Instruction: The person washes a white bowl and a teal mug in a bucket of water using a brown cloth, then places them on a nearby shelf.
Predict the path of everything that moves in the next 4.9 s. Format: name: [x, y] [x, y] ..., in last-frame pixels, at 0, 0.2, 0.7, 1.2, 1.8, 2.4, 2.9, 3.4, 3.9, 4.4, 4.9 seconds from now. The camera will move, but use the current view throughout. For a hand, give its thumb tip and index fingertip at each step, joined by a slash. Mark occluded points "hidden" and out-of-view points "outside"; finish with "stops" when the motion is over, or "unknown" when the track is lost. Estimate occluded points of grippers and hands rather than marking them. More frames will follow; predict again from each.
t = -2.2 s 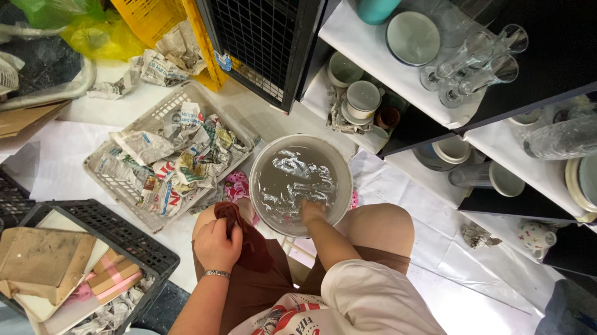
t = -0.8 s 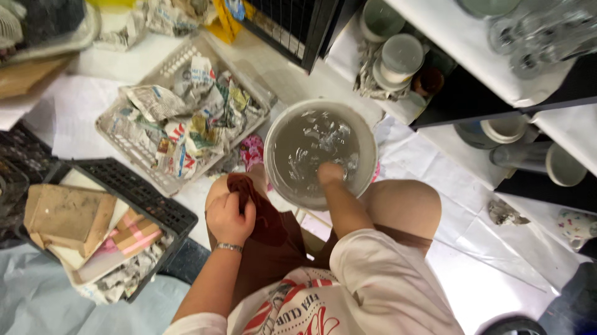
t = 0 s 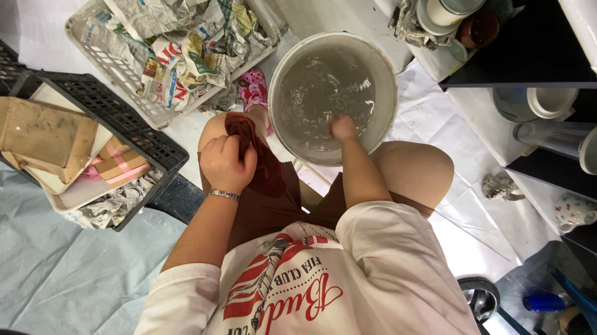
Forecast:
clear glass vase: hidden hidden hidden hidden hidden hidden hidden hidden [316, 117] [327, 90] [344, 82]
right hand: [329, 119]/[329, 125] [331, 137]/[333, 132] [320, 137]/[322, 135] [329, 137]/[331, 136] [324, 138]/[321, 132] [335, 128]/[334, 125] [324, 126]/[315, 113] [324, 140]/[322, 138] [325, 121]/[317, 102] [339, 112]/[326, 97] [355, 102]/[338, 96]

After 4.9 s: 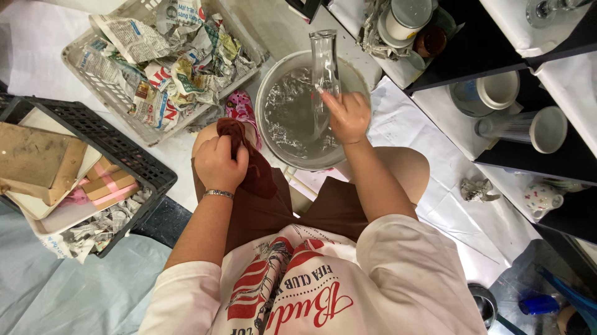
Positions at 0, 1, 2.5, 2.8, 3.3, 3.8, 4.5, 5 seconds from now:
clear glass vase: [325, 79] hidden [308, 71] [317, 69] [304, 113] [310, 123] [307, 115] [319, 86]
left hand: [241, 144]/[230, 150] [245, 140]/[235, 144] [244, 142]/[234, 147] [246, 142]/[235, 147] [246, 142]/[236, 146] [248, 143]/[238, 146] [251, 142]/[241, 146] [252, 143]/[243, 148]
right hand: [336, 97]/[321, 91] [301, 140]/[298, 139] [331, 101]/[320, 85] [337, 101]/[323, 86] [328, 119]/[310, 108] [315, 141]/[317, 137] [320, 126]/[311, 106] [334, 104]/[334, 85]

